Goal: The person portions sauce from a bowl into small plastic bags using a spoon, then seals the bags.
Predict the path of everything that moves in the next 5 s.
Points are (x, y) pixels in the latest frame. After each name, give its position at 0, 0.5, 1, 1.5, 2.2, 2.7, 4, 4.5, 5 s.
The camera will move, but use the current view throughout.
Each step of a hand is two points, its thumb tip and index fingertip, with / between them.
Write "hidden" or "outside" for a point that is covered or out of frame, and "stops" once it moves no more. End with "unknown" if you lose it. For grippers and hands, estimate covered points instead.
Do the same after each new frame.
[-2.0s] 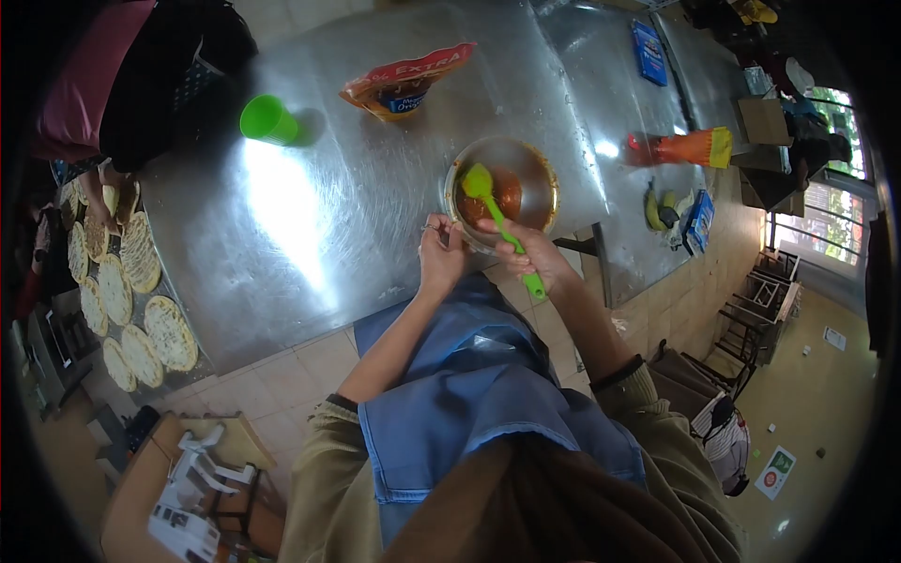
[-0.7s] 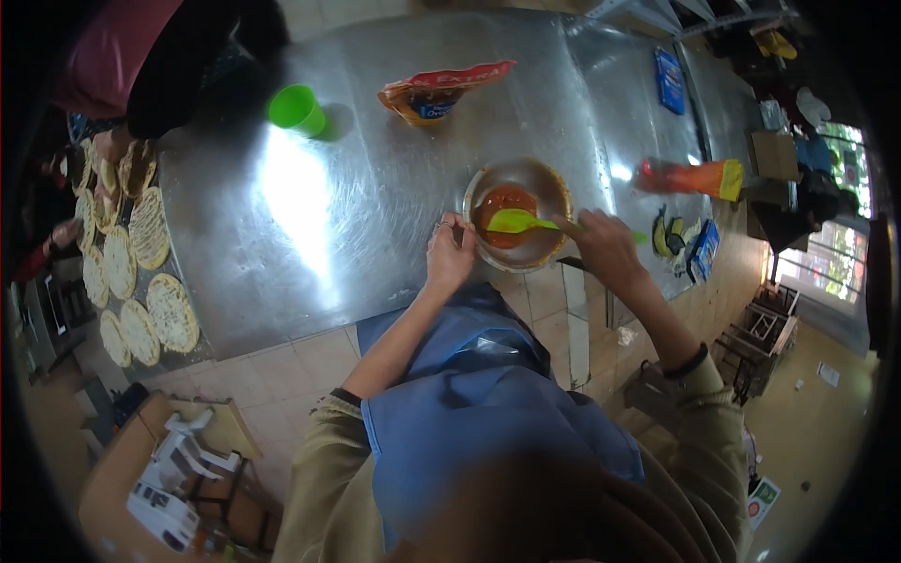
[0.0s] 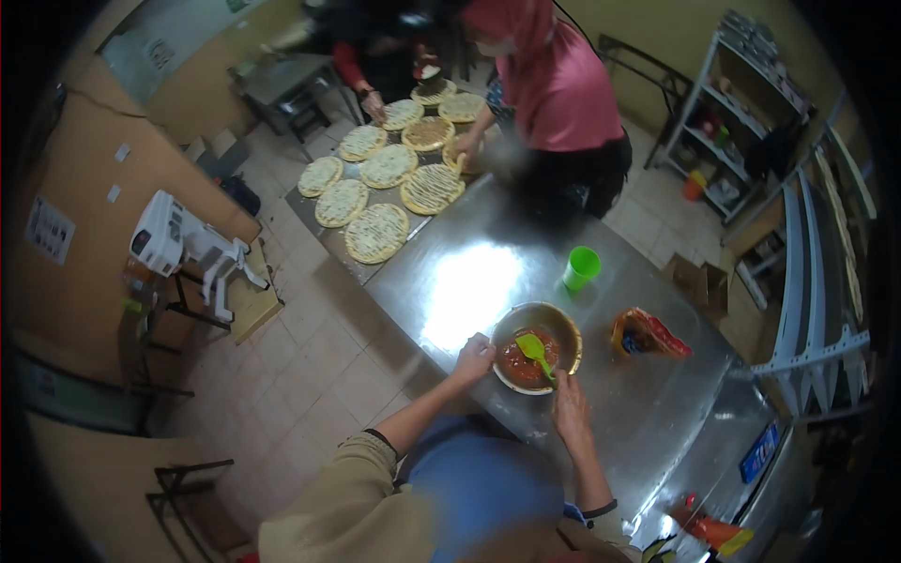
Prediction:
steel mixing bowl: (536, 348) (518, 318) stops
green plastic spoon: (543, 365) (524, 334) (526, 339) stops
left hand: (494, 346)/(489, 347) (431, 316)/(436, 318) (398, 325)/(395, 330) (396, 325)/(393, 329) (387, 322)/(388, 318) (492, 393)/(493, 388) (604, 407)/(596, 402) (505, 489)/(495, 484) (551, 506)/(549, 496)
right hand: (565, 395)/(558, 374) (537, 349)/(539, 326) (495, 326)/(504, 310) (475, 414)/(482, 413) (452, 476)/(449, 470) (518, 552)/(521, 549) outside outside outside

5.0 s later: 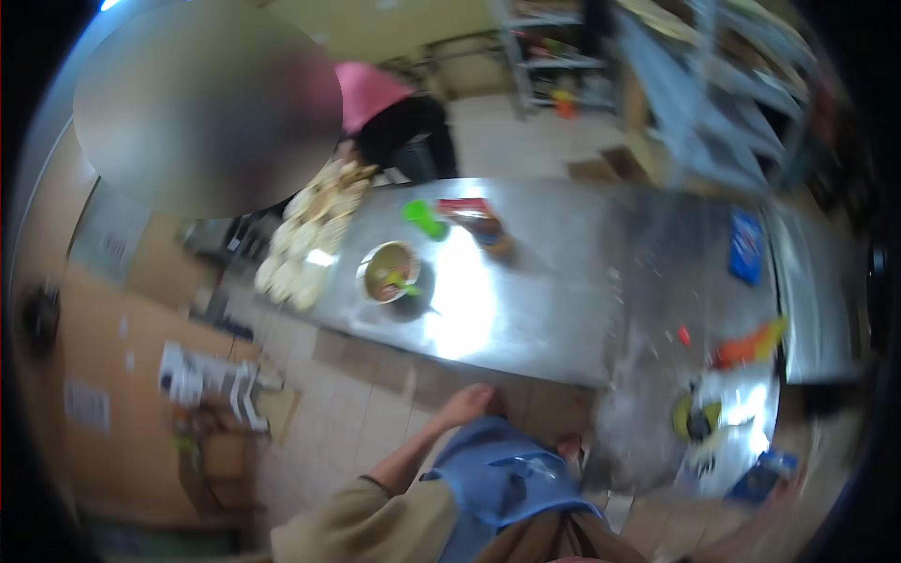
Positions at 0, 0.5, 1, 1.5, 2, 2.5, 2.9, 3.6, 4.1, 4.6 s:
blue box of plastic bags: (763, 477) (548, 335) (499, 322) (541, 280) (557, 286) (559, 288) (560, 290) (560, 286) (569, 271) (573, 272)
orange and yellow sauce pouch: (565, 103) (565, 103) (565, 103) (565, 103) (565, 103) (565, 103) (565, 103) (565, 103) (565, 103) (556, 138)
left hand: (486, 398)/(487, 393) (485, 364)/(503, 330) (487, 330)/(502, 321) (532, 311)/(541, 279) (554, 331)/(560, 298) (552, 336)/(559, 302) (550, 337)/(558, 302) (550, 334)/(558, 300) (561, 316)/(564, 285) (499, 333)/(501, 326)
right hand: (784, 460)/(791, 451) (585, 366)/(609, 327) (497, 310)/(513, 282) (565, 313)/(566, 308) (592, 323)/(593, 317) (589, 328)/(589, 322) (589, 333)/(587, 327) (616, 287)/(616, 279) (592, 164)/(594, 156) (568, 126)/(586, 117)

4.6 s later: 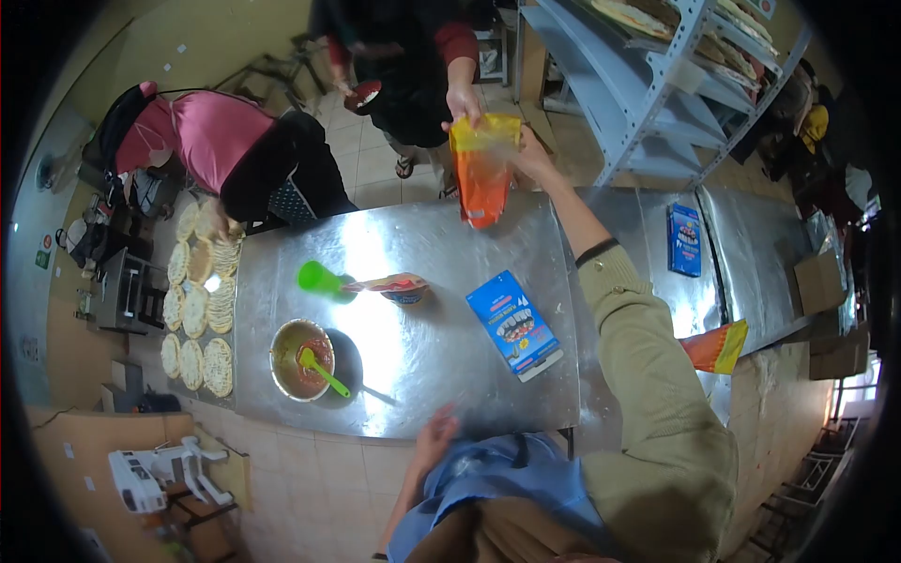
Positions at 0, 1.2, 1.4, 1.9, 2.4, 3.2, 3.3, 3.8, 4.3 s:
blue box of plastic bags: (514, 325) (514, 325) (514, 325) (514, 325) (514, 324) (534, 332) stops
orange and yellow sauce pouch: (483, 169) (532, 249) (534, 249) (526, 239) stops
left hand: (455, 421)/(451, 406) (539, 224)/(546, 219) (538, 221)/(546, 217) (540, 234)/(552, 212) (512, 375)/(522, 345) (527, 376)/(534, 351) (527, 370)/(533, 347) (523, 358)/(526, 343) (521, 358)/(522, 344)
right hand: (495, 148)/(513, 129) (546, 244)/(545, 233) (545, 249)/(544, 240) (560, 262)/(564, 247) (543, 385)/(537, 366) (554, 373)/(559, 363) (559, 369)/(563, 361) (558, 357)/(562, 347) (573, 364)/(568, 365)

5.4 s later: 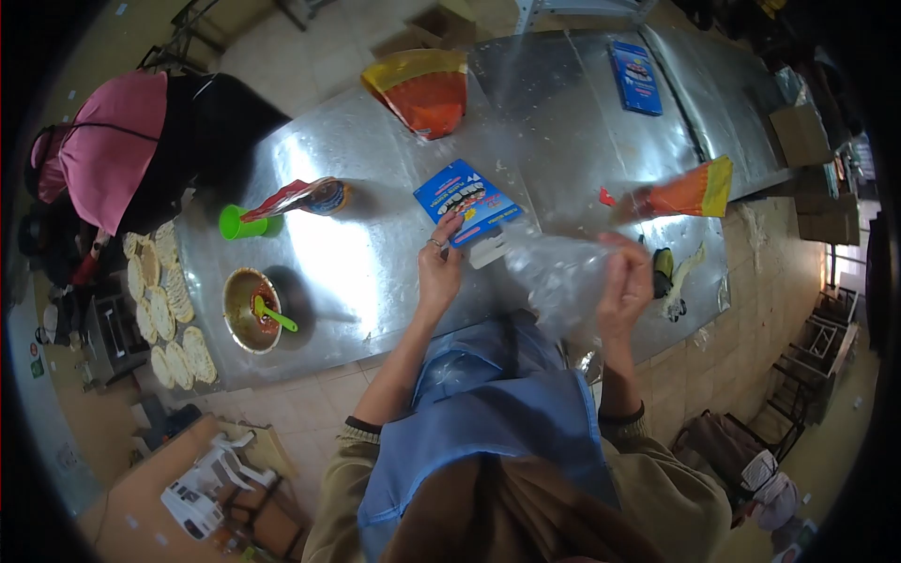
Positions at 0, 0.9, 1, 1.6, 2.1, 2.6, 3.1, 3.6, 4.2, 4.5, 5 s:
green plastic cup: (241, 222) (241, 222) (241, 222) (235, 225) (320, 298) (388, 319) stops
clear plastic bag: (559, 277) (431, 311) (369, 331) (213, 436) (184, 414) (248, 384) (295, 364) (296, 353) (338, 346) (400, 310) (392, 295)
left hand: (458, 240)/(460, 219) (408, 313)/(407, 294) (343, 339)/(342, 323) (200, 447)/(203, 436) (175, 419)/(179, 408) (195, 400)/(207, 378) (251, 374)/(227, 368) (285, 354)/(289, 340) (391, 358)/(378, 347) (442, 369)/(437, 361) (440, 356)/(446, 346)
right hand: (617, 257)/(614, 250) (468, 240)/(465, 227) (412, 252)/(407, 237) (236, 240)/(228, 234) (330, 320)/(325, 313) (355, 352)/(345, 314) (290, 306)/(298, 298) (337, 315)/(340, 314) (358, 340)/(338, 308) (411, 266)/(383, 259) (399, 253)/(370, 232)

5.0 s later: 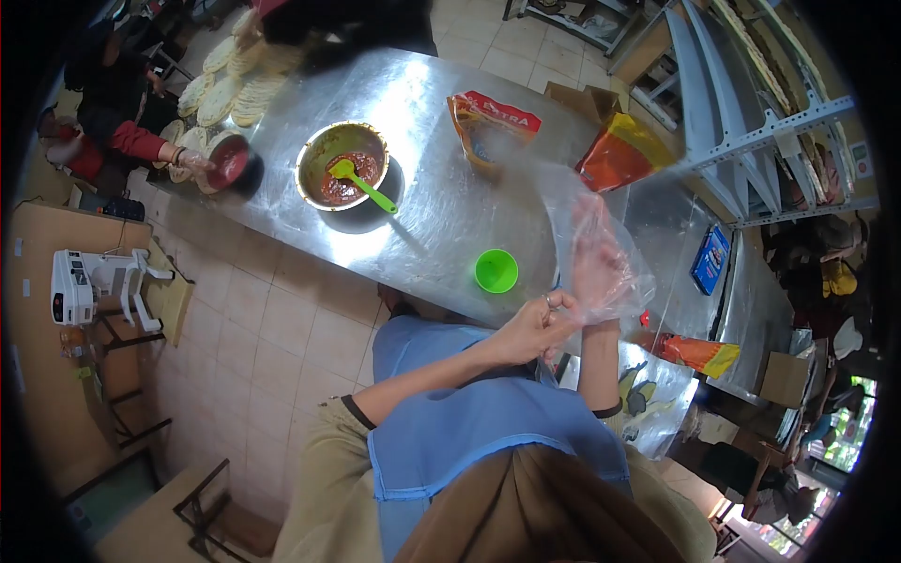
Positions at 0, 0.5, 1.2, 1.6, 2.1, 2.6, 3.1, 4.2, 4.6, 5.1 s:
steel mixing bowl: (342, 166) (342, 166) (342, 166) (342, 166) (342, 166) (342, 166) (342, 166) (388, 174) (436, 192) (477, 237)
green plastic spoon: (362, 184) (362, 184) (362, 184) (362, 184) (362, 184) (362, 184) (362, 184) (408, 173) (471, 199) (506, 268)
clear plastic bag: (594, 253) (588, 291) (499, 267) (488, 274) (494, 276) (489, 285) stops
left hand: (578, 321)/(576, 319) (587, 366)/(583, 357) (519, 297)/(515, 271) (497, 302)/(486, 247) (500, 297)/(489, 248) (480, 274)/(473, 258) (296, 223)/(313, 227) (336, 184)/(347, 171) (380, 220)/(384, 190) (416, 280)/(412, 215)
right hand: (619, 234)/(600, 205) (551, 272)/(547, 243) (492, 283)/(485, 274) (506, 284)/(491, 269) (514, 284)/(508, 265) (559, 244)/(553, 230) (390, 187)/(396, 176) (430, 190)/(443, 173) (510, 221)/(512, 208) (560, 294)/(537, 269)

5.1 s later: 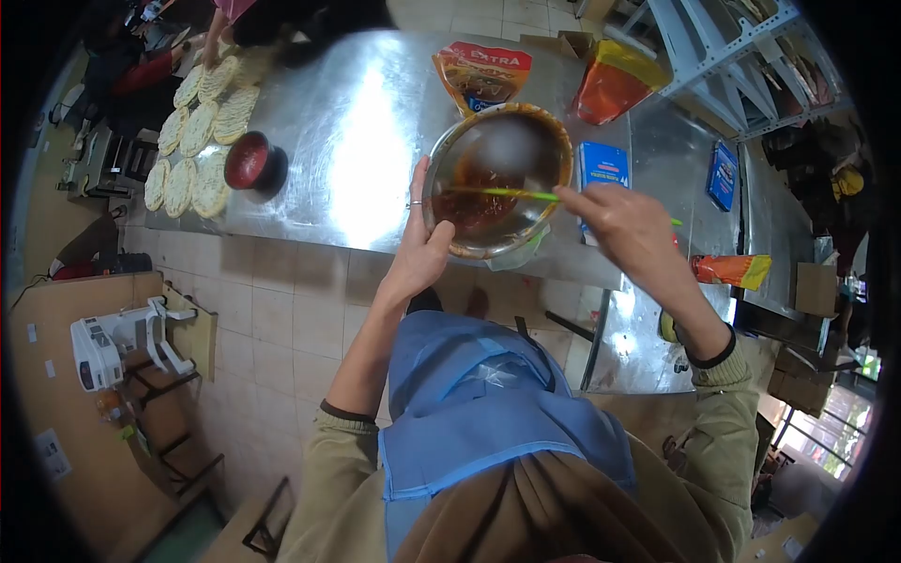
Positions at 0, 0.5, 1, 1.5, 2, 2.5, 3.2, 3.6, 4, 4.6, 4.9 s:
steel mixing bowl: (497, 180) (507, 193) (484, 194) (478, 200) (445, 198) (442, 197) (438, 196) (491, 182) (521, 172) (531, 172) (537, 177)
green plastic spoon: (538, 196) (593, 171) (522, 244) (524, 236) (555, 239) (551, 247) (567, 246) (581, 198) (578, 191) (578, 234) (584, 243)
left hand: (446, 232)/(427, 169) (457, 248)/(433, 185) (458, 247)/(414, 193) (453, 255)/(414, 214) (429, 251)/(390, 220) unknown
right hand: (597, 211)/(570, 189) (623, 201)/(606, 181) (554, 263)/(545, 264) (552, 258)/(542, 261) (580, 266)/(570, 262) (577, 280)/(572, 258) (587, 276)/(584, 262) (616, 233)/(612, 206) (618, 216)/(599, 190) (596, 255)/(593, 236) (607, 270)/(603, 248)

